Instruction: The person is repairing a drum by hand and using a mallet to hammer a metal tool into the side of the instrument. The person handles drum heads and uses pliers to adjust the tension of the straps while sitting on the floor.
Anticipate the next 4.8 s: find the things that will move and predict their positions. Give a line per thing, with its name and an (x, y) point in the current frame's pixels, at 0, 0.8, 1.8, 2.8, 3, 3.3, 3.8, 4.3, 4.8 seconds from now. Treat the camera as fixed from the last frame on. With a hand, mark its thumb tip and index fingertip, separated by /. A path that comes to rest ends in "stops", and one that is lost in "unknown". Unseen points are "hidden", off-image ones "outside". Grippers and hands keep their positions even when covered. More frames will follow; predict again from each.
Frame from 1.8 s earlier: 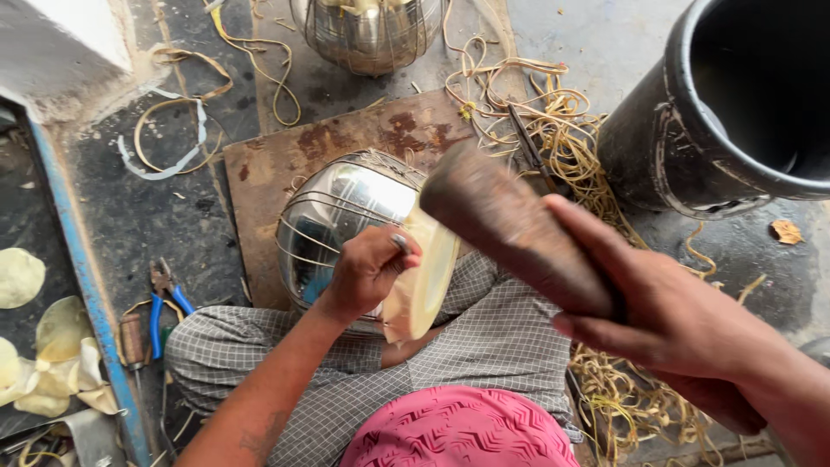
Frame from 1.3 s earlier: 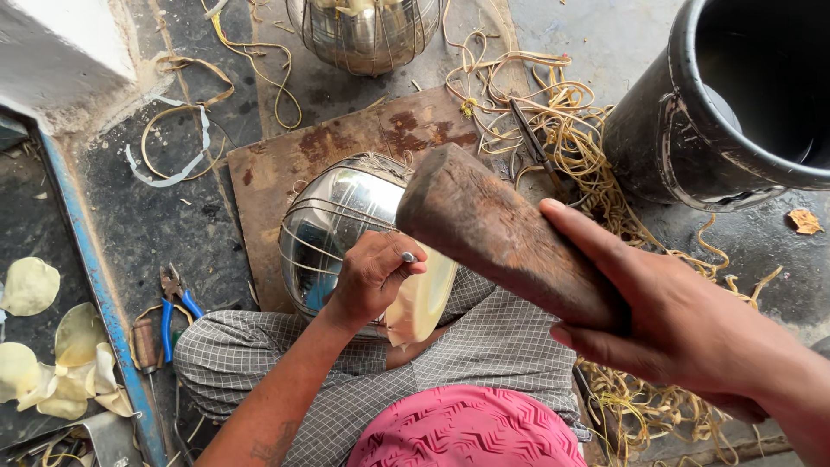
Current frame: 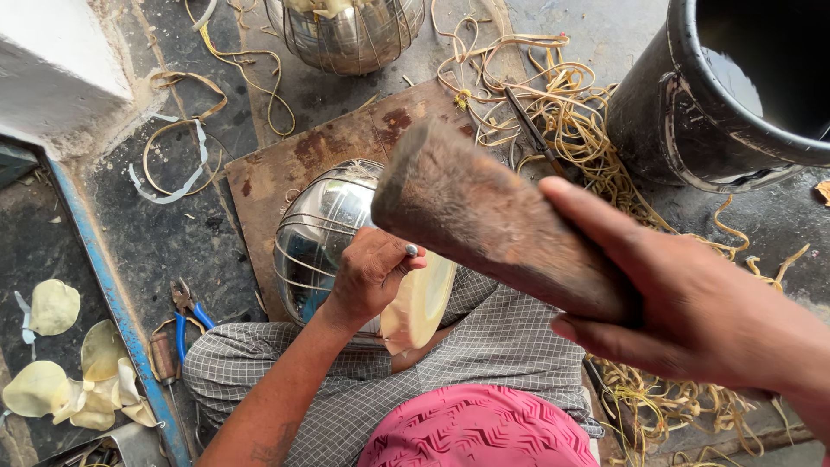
wooden club mallet: (564, 266) (589, 243) (575, 244) (573, 233) (576, 235) (590, 195) (531, 239) (457, 269) (505, 234)
thin metal punch: (407, 256) (397, 236) (402, 218) (413, 206) (413, 211) (421, 215) (404, 190) (335, 206) (412, 310)
left hand: (423, 259)/(416, 254) (416, 242)/(410, 238) (418, 237)/(414, 229) (421, 226)/(415, 219) (423, 223)/(418, 219) (432, 228)/(419, 225) (408, 205)/(400, 203) (361, 215)/(353, 217) (420, 301)/(415, 296)
right hand: (567, 332)/(555, 175) (570, 292)/(574, 164) (548, 293)/(538, 168) (548, 270)/(535, 161) (545, 272)/(549, 162) (571, 250)/(581, 113) (511, 224)/(501, 222) (453, 244)/(441, 247) (502, 215)/(493, 207)

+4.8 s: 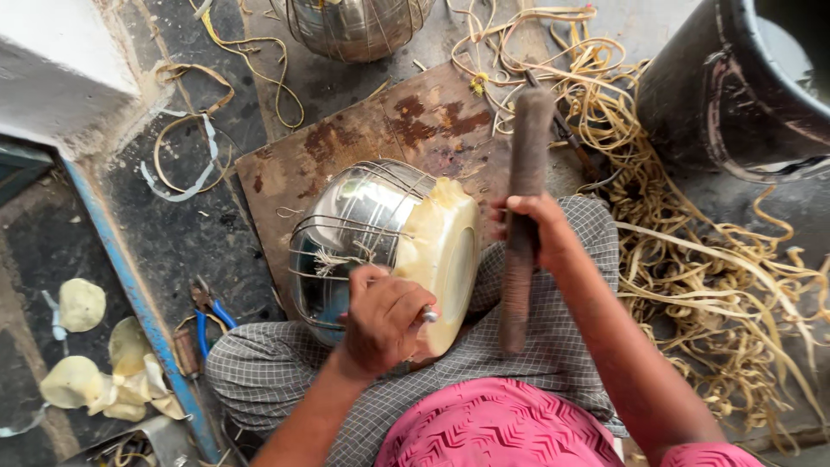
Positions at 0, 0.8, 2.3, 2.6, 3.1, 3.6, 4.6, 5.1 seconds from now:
wooden club mallet: (521, 223) (574, 275) (593, 304) (577, 297) (591, 287) (546, 292) (602, 246) (603, 254)
thin metal punch: (424, 318) (417, 279) hidden hidden (422, 255) hidden hidden (421, 219)
left hand: (432, 308)/(427, 303) (438, 283)/(429, 276) (439, 278)/(431, 251) (434, 264)/(426, 261) (439, 257)/(432, 249) (425, 256)/(427, 242) (430, 254)/(435, 245) (436, 235)/(432, 230)
right hand: (518, 203)/(508, 193) (548, 293)/(557, 213) (578, 378)/(570, 221) (558, 348)/(523, 217) (566, 344)/(551, 191) (534, 342)/(493, 213) (575, 317)/(564, 155) (567, 303)/(565, 167)

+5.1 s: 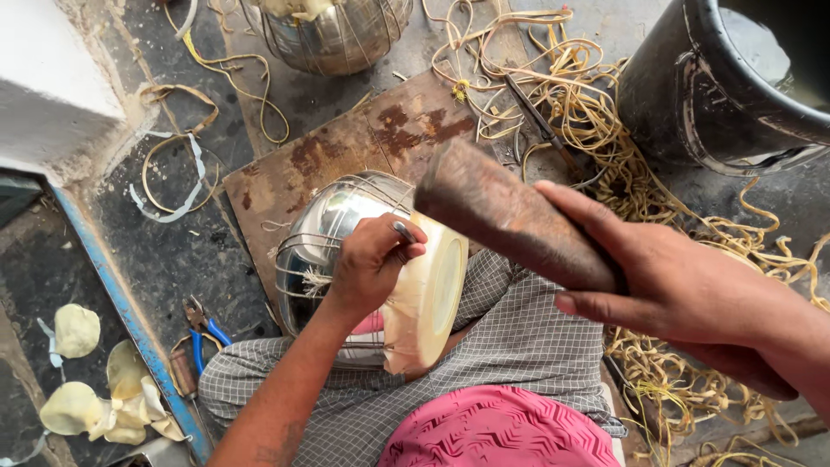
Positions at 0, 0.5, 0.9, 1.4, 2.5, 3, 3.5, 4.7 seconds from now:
wooden club mallet: (577, 257) (579, 216) (566, 266) (578, 238) (463, 255) (490, 228) (597, 300) (531, 330)
thin metal punch: (406, 233) (417, 247) (418, 244) (421, 239) (324, 210) (382, 321) (390, 303) hidden
steel drum with pale hide head: (371, 271) (371, 271) (371, 271) (371, 271) (351, 261) (366, 262) (368, 270) (368, 270)
left hand: (421, 247)/(417, 243) (429, 258)/(423, 255) (422, 255)/(421, 249) (433, 252)/(422, 248) (339, 221)/(336, 221) (408, 309)/(398, 304) (415, 303)/(406, 298) (404, 291)/(401, 283)
right hand: (546, 306)/(537, 176) (580, 295)/(585, 126) (541, 313)/(519, 193) (557, 291)/(550, 154) (457, 227)/(445, 233) (487, 201)/(472, 202) (583, 269)/(574, 249) (519, 387)/(477, 259)

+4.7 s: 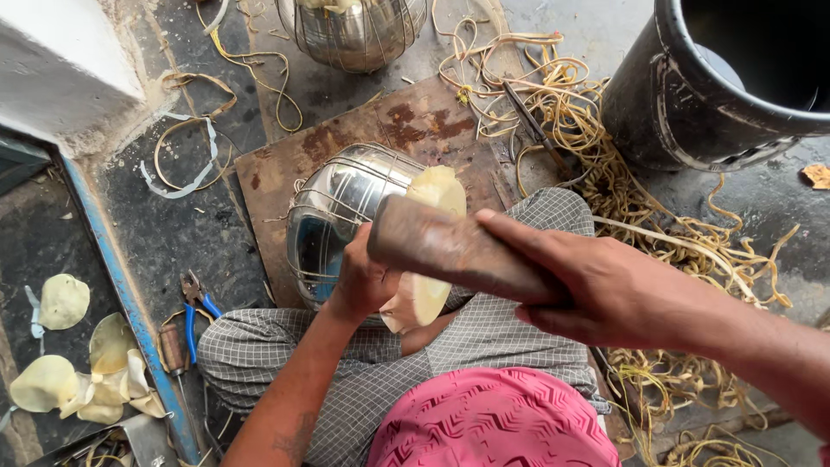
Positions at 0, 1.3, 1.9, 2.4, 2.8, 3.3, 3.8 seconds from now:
wooden club mallet: (532, 270) (567, 257) (566, 254) (521, 252) (566, 229) (565, 210) (553, 234)
left hand: (410, 258)/(408, 248) (418, 240)/(414, 234) (425, 242)/(421, 234) (418, 247)/(418, 227) (425, 228)/(421, 223) (430, 240)/(424, 234) (424, 230)/(422, 220)
right hand: (519, 321)/(486, 208) (542, 300)/(530, 184) (552, 298)/(542, 180) (522, 299)/(497, 188) (544, 278)/(537, 160) (559, 271)/(549, 138) (541, 279)/(522, 162)

